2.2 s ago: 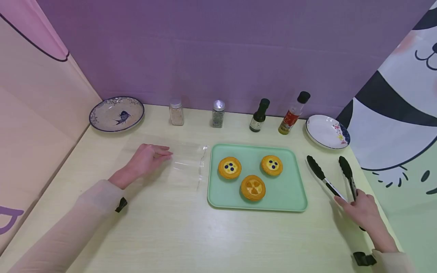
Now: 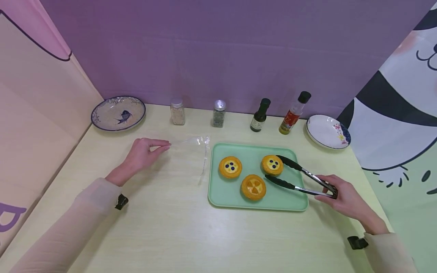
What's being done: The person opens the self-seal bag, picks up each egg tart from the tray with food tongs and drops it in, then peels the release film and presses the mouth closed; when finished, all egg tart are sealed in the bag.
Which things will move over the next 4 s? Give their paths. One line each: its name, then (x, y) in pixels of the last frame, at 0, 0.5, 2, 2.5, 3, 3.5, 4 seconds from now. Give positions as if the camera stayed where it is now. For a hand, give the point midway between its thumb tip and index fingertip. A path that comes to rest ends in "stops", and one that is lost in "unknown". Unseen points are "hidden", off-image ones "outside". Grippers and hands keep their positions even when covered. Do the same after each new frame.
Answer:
black-tipped metal tongs: (300, 179) (300, 178) (240, 155) (219, 153) (202, 151) (193, 153) (186, 154)
blueberry egg tart: (272, 165) (272, 164) (209, 151) (192, 152) (176, 149) (168, 153) (162, 154)
right hand: (306, 186) (305, 185) (246, 157) (227, 153) (210, 151) (200, 153) (194, 153)

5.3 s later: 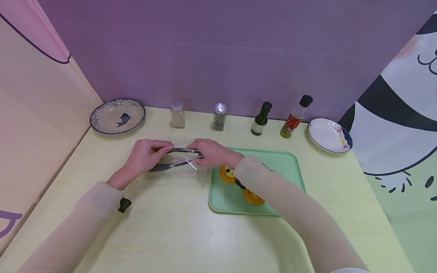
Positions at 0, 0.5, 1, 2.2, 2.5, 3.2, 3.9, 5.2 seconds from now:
black-tipped metal tongs: (178, 157) (179, 158) (188, 158) (268, 159) (278, 170) (285, 194) (290, 193) (233, 155)
egg tart with orange fruit pieces: (253, 196) (253, 196) (253, 196) (253, 196) (253, 196) (253, 196) (261, 185) (208, 156)
right hand: (183, 157) (187, 156) (199, 155) (273, 163) (284, 175) (292, 197) (297, 195) (241, 156)

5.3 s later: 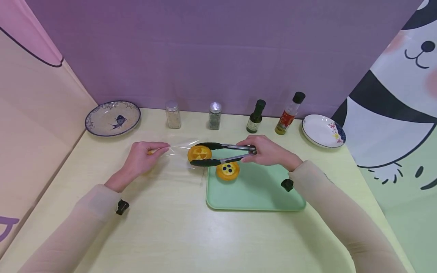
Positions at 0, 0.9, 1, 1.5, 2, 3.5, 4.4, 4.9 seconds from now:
black-tipped metal tongs: (224, 153) (197, 152) (194, 151) (188, 153) (186, 153) (208, 154) (255, 164) (259, 172)
egg tart with orange fruit pieces: (199, 155) (175, 153) (173, 152) (168, 154) (167, 154) (167, 158) stops
right hand: (232, 153) (204, 151) (203, 151) (196, 151) (195, 151) (215, 152) (262, 165) (266, 173)

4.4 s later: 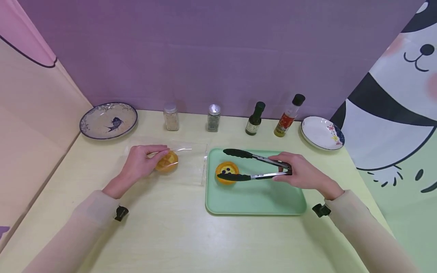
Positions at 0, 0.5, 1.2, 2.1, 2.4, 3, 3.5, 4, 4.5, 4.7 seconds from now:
black-tipped metal tongs: (255, 167) (259, 175) (255, 176) (228, 160) (232, 159) (219, 159) (218, 161) (211, 160) stops
blueberry egg tart: (227, 172) (227, 172) (227, 171) (201, 157) (204, 157) (192, 160) (190, 161) (184, 162) stops
right hand: (262, 168) (266, 176) (262, 178) (236, 160) (239, 159) (228, 158) (225, 159) (220, 158) stops

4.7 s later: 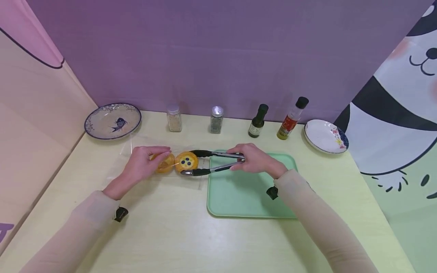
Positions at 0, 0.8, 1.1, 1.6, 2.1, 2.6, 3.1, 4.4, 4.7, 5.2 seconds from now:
black-tipped metal tongs: (213, 162) (242, 167) (266, 170) (293, 177) (317, 184) (340, 188) (341, 194) stops
right hand: (221, 160) (250, 168) (273, 174) (299, 184) (319, 192) (334, 200) (335, 202) (233, 173) (202, 185) (178, 184)

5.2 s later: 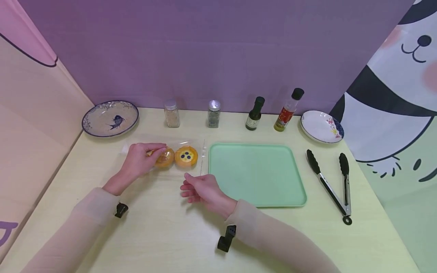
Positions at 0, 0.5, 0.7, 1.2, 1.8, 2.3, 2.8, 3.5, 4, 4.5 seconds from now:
clear self-seal bag: (163, 159) (163, 160) (163, 160) (164, 160) (164, 159) (164, 160) (164, 159) (171, 159) (176, 149) (175, 143)
blueberry egg tart: hidden hidden hidden (141, 170) (141, 170) (141, 170) (142, 168) (161, 181) (180, 171) (184, 161)
egg tart with orange fruit pieces: (165, 158) (165, 158) (165, 158) (165, 158) (165, 158) (165, 158) (163, 158) (169, 157) (175, 150) (171, 146)
blueberry egg tart: (186, 156) (186, 156) (186, 156) (186, 156) (186, 156) (186, 156) (186, 152) (182, 136) (175, 128) (170, 126)
left hand: (161, 148) (161, 149) (161, 149) (164, 150) (182, 134) (190, 139) (183, 135) (160, 121) (144, 119) (135, 119)
right hand: (178, 179) (179, 175) (177, 175) (177, 175) (177, 177) (178, 177) (183, 174) (202, 150) (205, 132) (205, 122)

